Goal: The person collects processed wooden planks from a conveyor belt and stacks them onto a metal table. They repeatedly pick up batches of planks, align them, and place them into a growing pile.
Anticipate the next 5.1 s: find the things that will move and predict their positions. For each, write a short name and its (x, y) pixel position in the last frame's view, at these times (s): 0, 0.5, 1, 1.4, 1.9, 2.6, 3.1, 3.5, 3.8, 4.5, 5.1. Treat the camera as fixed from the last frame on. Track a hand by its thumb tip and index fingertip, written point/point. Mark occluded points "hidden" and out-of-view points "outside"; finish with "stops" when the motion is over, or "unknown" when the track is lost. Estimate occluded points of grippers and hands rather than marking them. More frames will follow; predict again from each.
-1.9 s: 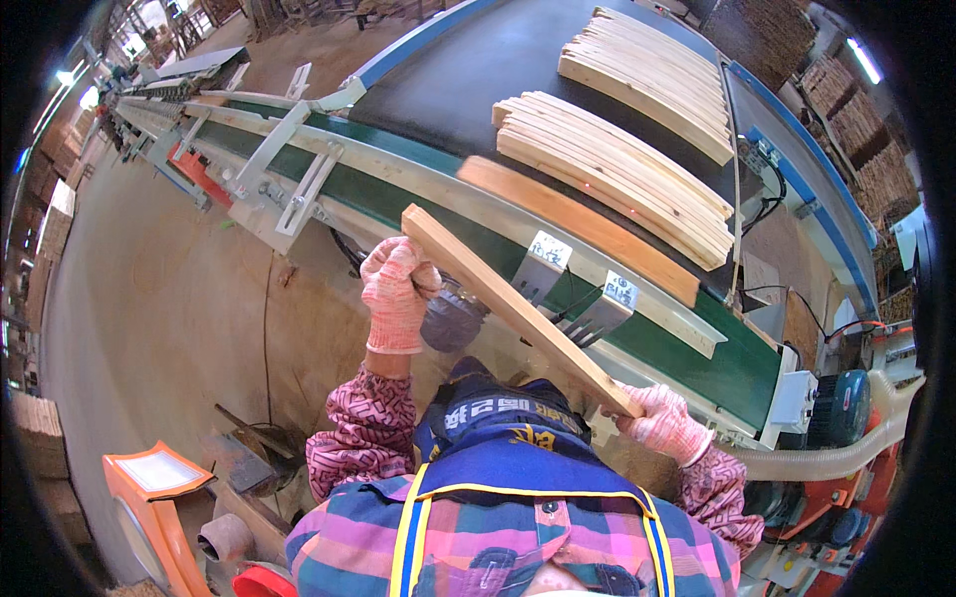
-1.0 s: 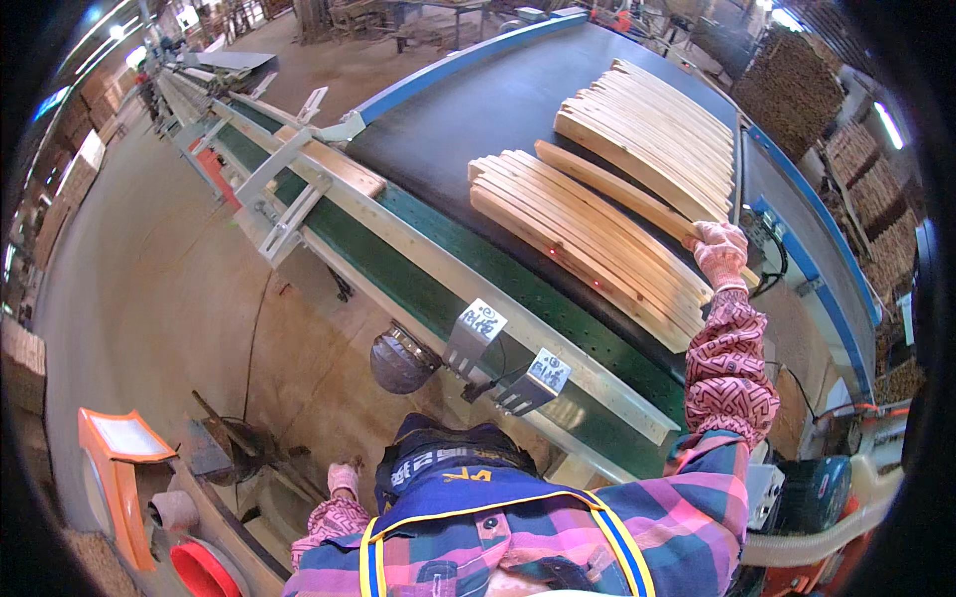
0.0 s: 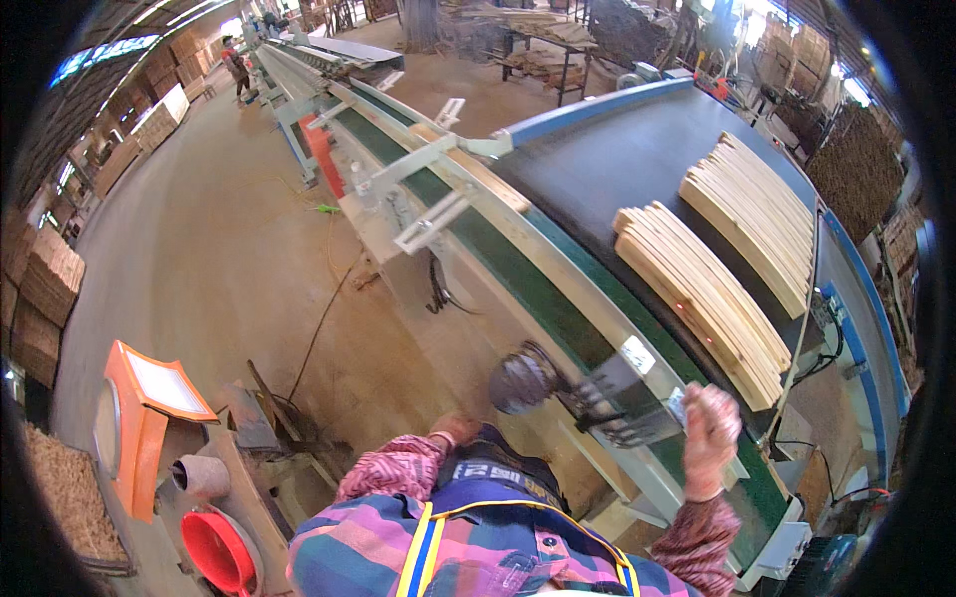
left hand: (475, 425)/(469, 426) (450, 438)/(452, 433) (424, 457)/(421, 457) (447, 461)/(440, 455) (444, 465)/(447, 461) (446, 461)/(445, 458) (440, 471)/(444, 466) (437, 469)/(441, 466) (439, 471)/(441, 467) (437, 467)/(443, 464) (449, 471)/(451, 468)
right hand: (690, 402)/(694, 390) (517, 439)/(519, 426) (518, 507)/(515, 499) (562, 568)/(568, 567) (547, 504)/(551, 505) (548, 537)/(550, 531) (539, 522)/(544, 521) (541, 520)/(543, 520) (539, 521)/(544, 520) (536, 529)/(539, 528) (537, 526)/(543, 528)

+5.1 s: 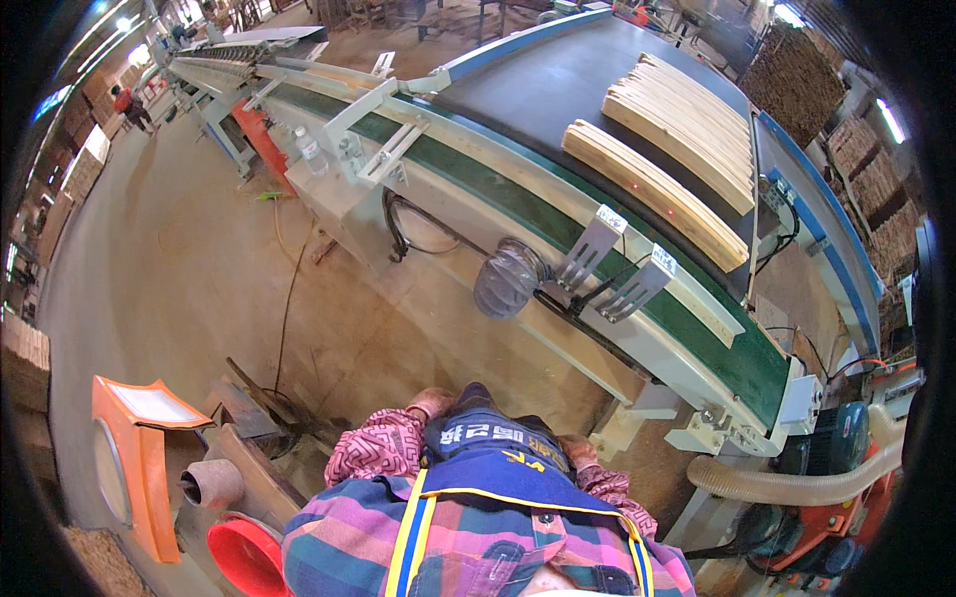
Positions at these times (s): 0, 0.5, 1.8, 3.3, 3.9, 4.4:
left hand: (454, 404)/(453, 402) (454, 395)/(455, 394) (475, 400)/(471, 394) outside outside outside
right hand: (555, 438)/(560, 440) (553, 451)/(555, 453) (521, 522)/(516, 521) outside outside outside

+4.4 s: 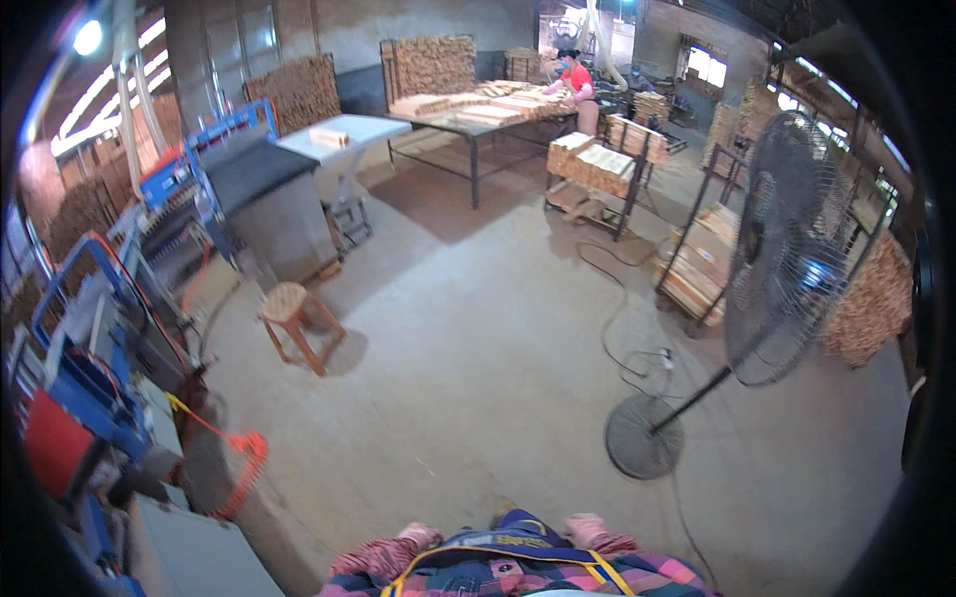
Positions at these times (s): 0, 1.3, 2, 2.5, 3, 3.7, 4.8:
large bundle of wooden planks: (490, 110) (490, 110) (490, 110) (490, 110) (490, 110) (512, 108) (496, 117)
left hand: (430, 543)/(434, 539) (468, 246)/(465, 253) (462, 179)/(461, 181) (488, 138)/(487, 141) (495, 119)/(491, 120) (518, 110)/(510, 113) (485, 117)/(479, 118)
right hand: (566, 532)/(567, 525) (550, 234)/(552, 239) (530, 181)/(531, 185) (524, 152)/(523, 154) (534, 133)/(536, 136) (544, 112)/(544, 117) (504, 104)/(505, 110)

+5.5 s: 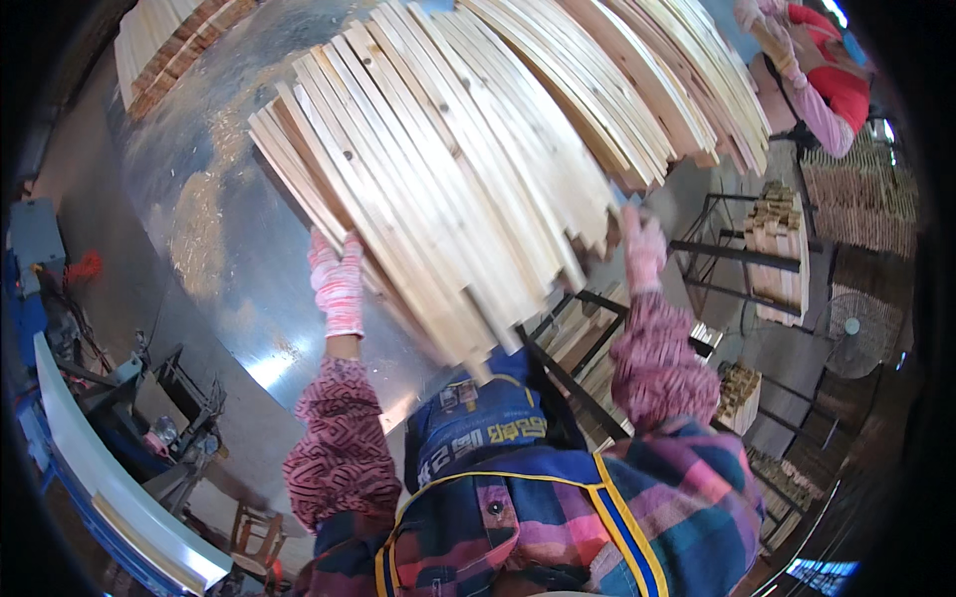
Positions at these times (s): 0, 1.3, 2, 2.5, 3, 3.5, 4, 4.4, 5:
large bundle of wooden planks: (433, 187) (437, 404) (390, 439) (400, 567) (403, 578) (492, 469) (516, 470) (503, 479) (500, 498)
left hand: (350, 234)/(312, 231) (357, 460)/(378, 436) (395, 513)/(396, 481) outside/(444, 593) outside (440, 540)/(428, 518) (436, 521)/(421, 517) (463, 551)/(440, 543) (478, 551)/(431, 542)
right hand: (622, 214)/(634, 216) (556, 359)/(534, 352) (500, 328)/(470, 318) (355, 508)/(357, 515) (365, 547)/(357, 546) (580, 407)/(539, 405) (602, 421)/(584, 414) (567, 422)/(548, 396) (545, 498)/(520, 466)

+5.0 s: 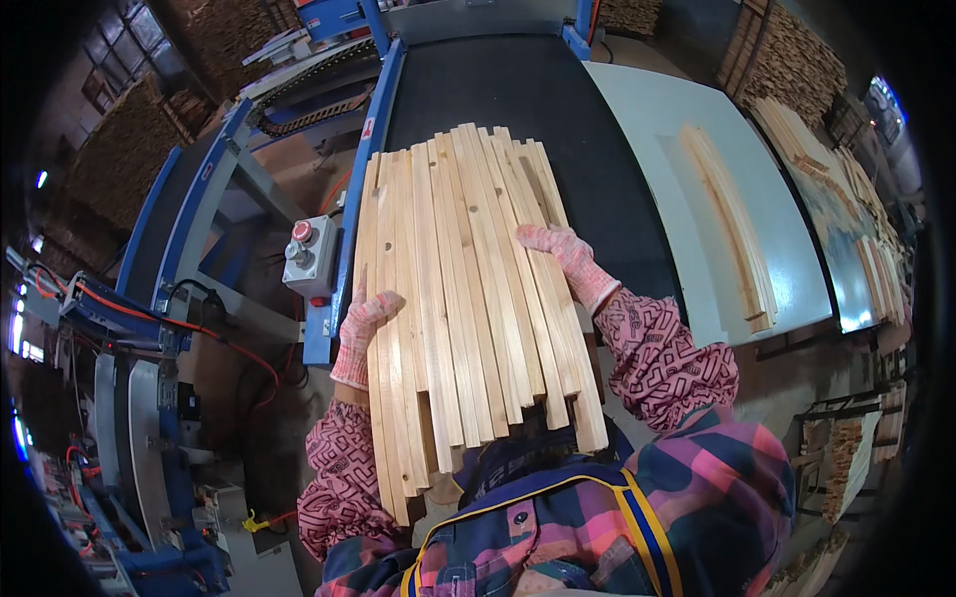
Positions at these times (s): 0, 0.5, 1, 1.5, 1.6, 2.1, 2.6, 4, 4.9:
large bundle of wooden planks: (466, 291) (509, 278) (473, 268) (446, 271) stops
flat pale wooden plank: hidden hidden hidden (590, 237) (578, 228) (505, 247) (491, 240) (591, 276) (854, 381)
left hand: (383, 298)/(368, 263) (463, 280)/(447, 241) (476, 238)/(449, 222) (583, 266)/(555, 238) (599, 280)/(574, 256) (507, 304)/(496, 283) (504, 305)/(494, 282) (397, 304)/(368, 276) (844, 402)/(842, 396)
right hand: (522, 237)/(522, 241) (604, 236)/(583, 232) (578, 225)/(589, 220) (594, 219)/(604, 205) (595, 208)/(595, 197) (576, 238)/(588, 233) (548, 283)/(540, 265) (626, 365)/(619, 341) (807, 448)/(796, 446)

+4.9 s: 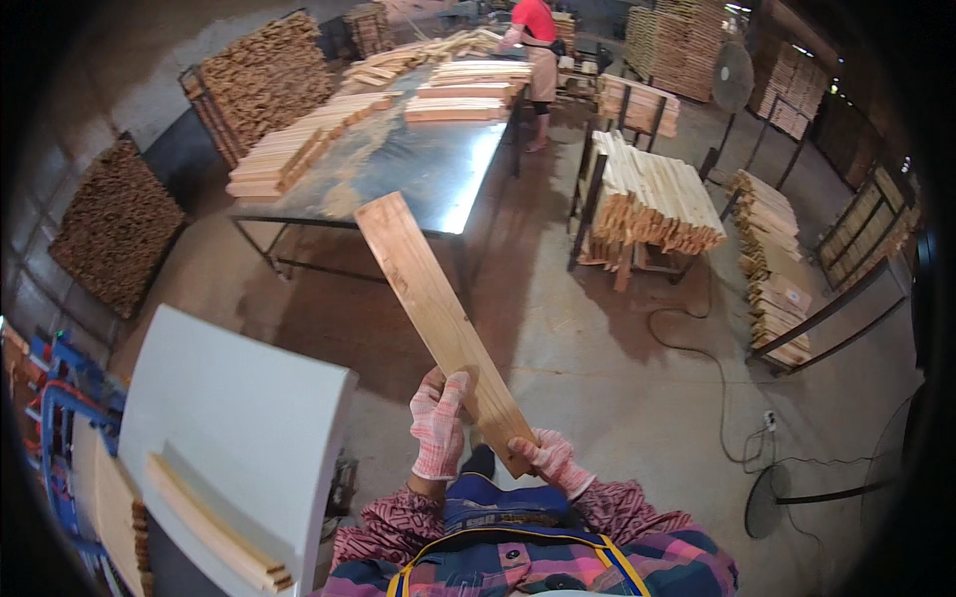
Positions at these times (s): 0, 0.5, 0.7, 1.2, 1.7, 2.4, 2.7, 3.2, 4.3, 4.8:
flat pale wooden plank: (445, 328) (556, 151) (557, 145) (557, 93) (548, 64) (510, 70) (516, 69) (497, 56) stops
left hand: (461, 378)/(460, 363) (507, 265)/(509, 265) (505, 230)/(507, 235) (527, 135)/(526, 140) (513, 86)/(506, 88) (485, 83)/(467, 90) (483, 83)/(466, 93) (481, 82)/(463, 96) (479, 79)/(464, 92) (479, 76)/(461, 88)
right hand: (517, 441)/(511, 444) (581, 235)/(583, 257) (579, 210)/(583, 226) (573, 129)/(573, 142) (570, 84)/(575, 93) (534, 72)/(539, 81) (535, 74)/(540, 82) (502, 74)/(497, 79) (489, 72)/(486, 78) (487, 73)/(484, 79)

